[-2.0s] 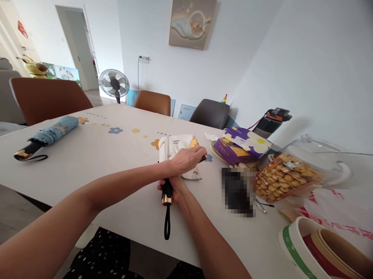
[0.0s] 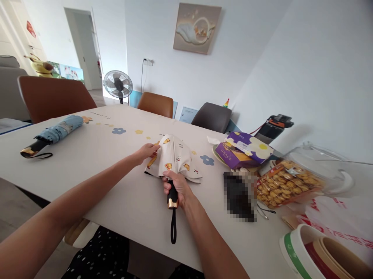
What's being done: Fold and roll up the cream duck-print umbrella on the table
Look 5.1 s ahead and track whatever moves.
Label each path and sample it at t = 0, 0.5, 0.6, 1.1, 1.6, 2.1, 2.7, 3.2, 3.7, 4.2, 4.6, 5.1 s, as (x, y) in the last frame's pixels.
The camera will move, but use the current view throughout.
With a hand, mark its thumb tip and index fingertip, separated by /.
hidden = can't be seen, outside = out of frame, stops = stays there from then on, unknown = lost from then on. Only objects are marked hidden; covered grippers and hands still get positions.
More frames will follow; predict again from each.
cream duck-print umbrella: (173, 164) (172, 160) (172, 160) (173, 161) (175, 161) (181, 162) (175, 162) (167, 163) (166, 162) (166, 162) (166, 162) (175, 161)
right hand: (164, 172)/(167, 174) (167, 169)/(170, 173) (167, 169)/(170, 173) (167, 170)/(170, 173) (168, 169)/(172, 172) (171, 168)/(173, 170) (164, 172)/(166, 175) (157, 175)/(159, 178) (157, 174)/(155, 174) (157, 174)/(156, 174) (156, 174)/(160, 176) (165, 169)/(167, 172)

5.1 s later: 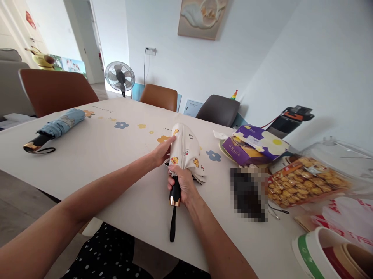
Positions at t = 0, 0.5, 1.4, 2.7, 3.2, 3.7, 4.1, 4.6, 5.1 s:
cream duck-print umbrella: (180, 157) (186, 153) (187, 151) (181, 163) (179, 161) (182, 161) (183, 158) stops
left hand: (176, 137)/(178, 145) (182, 151)/(180, 160) (184, 163)/(188, 165) (184, 152)/(186, 149) (199, 166)/(198, 166) (197, 149)/(197, 152) (166, 149)/(170, 132) (160, 148)/(166, 142) (159, 146)/(161, 144)
right hand: (170, 166)/(171, 169) (178, 161)/(179, 165) (185, 159)/(179, 161) (170, 166)/(171, 168) (171, 165)/(171, 166) (171, 167)/(172, 168) (170, 164)/(173, 167) (180, 157)/(175, 166) (174, 161)/(176, 166)

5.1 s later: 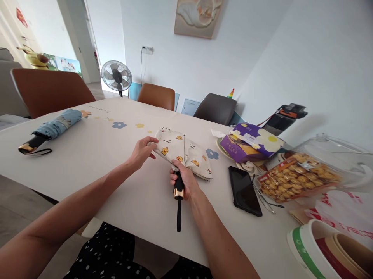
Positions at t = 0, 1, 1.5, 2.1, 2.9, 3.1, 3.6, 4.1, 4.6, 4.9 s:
cream duck-print umbrella: (180, 155) (177, 157) (170, 157) (168, 156) (180, 152) (180, 152) (181, 152) (183, 152) (178, 154) (175, 155)
left hand: (158, 145)/(159, 143) (176, 149)/(172, 150) (172, 140)/(174, 143) (169, 139)/(172, 139) (172, 147)/(173, 146) (173, 161)/(173, 161) (173, 162)/(173, 162) (174, 149)/(177, 149) (174, 143)/(172, 144) (177, 146)/(176, 149)
right hand: (173, 159)/(174, 165) (166, 166)/(168, 170) (162, 169)/(165, 172) (159, 168)/(158, 172) (173, 159)/(174, 165) (172, 159)/(173, 166) (174, 158)/(173, 165) (176, 157)/(175, 163) (169, 163)/(171, 168) (166, 166)/(168, 171)

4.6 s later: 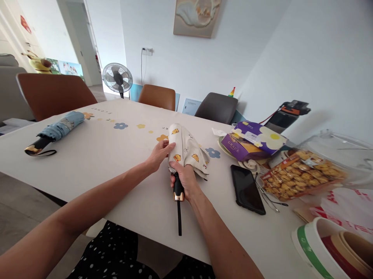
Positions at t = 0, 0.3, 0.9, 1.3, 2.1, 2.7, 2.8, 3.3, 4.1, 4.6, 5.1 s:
cream duck-print umbrella: (180, 153) (177, 154) (172, 157) (179, 158) (182, 161) (182, 156) (181, 156) (186, 153) (176, 159) (174, 157) (171, 157)
left hand: (175, 143)/(173, 143) (178, 145)/(177, 149) (177, 147)/(180, 152) unknown
right hand: (170, 162)/(173, 167) (167, 165)/(170, 170) (163, 165)/(160, 167) (167, 166)/(169, 168) (171, 167)/(172, 169) (173, 157)/(173, 163) (175, 156)/(174, 163) (179, 158)/(183, 162) (164, 168)/(167, 171) stops

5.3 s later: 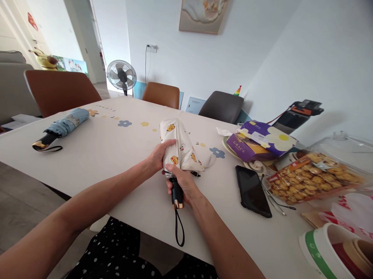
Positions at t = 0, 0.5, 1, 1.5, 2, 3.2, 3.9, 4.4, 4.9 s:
cream duck-print umbrella: (175, 154) (171, 156) (170, 157) (177, 154) (176, 155) (178, 157) (183, 158) stops
left hand: (176, 141)/(180, 144) (167, 132)/(175, 137) (166, 133)/(173, 138) (176, 141)/(182, 147) (176, 143)/(181, 147) (182, 147)/(178, 146) (184, 147)/(179, 144) (205, 173)/(203, 172) (207, 157)/(210, 161)
right hand: (167, 165)/(167, 170) (162, 169)/(166, 175) (162, 171)/(162, 176) (169, 163)/(170, 172) (167, 165)/(170, 172) (170, 161)/(167, 165) (174, 161)/(173, 165) unknown

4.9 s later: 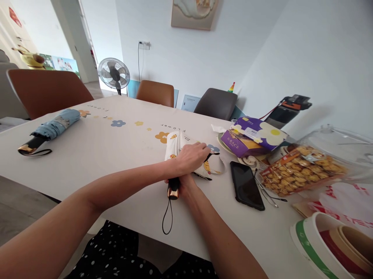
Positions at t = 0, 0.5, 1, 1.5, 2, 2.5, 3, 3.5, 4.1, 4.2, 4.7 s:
left hand: (202, 154)/(205, 158) (168, 132)/(172, 129) (158, 141)/(166, 138) (153, 139)/(157, 135) (152, 138)/(157, 134) (152, 139)/(158, 136) (154, 142)/(159, 139) (156, 143)/(161, 142) (158, 145)/(162, 144) stops

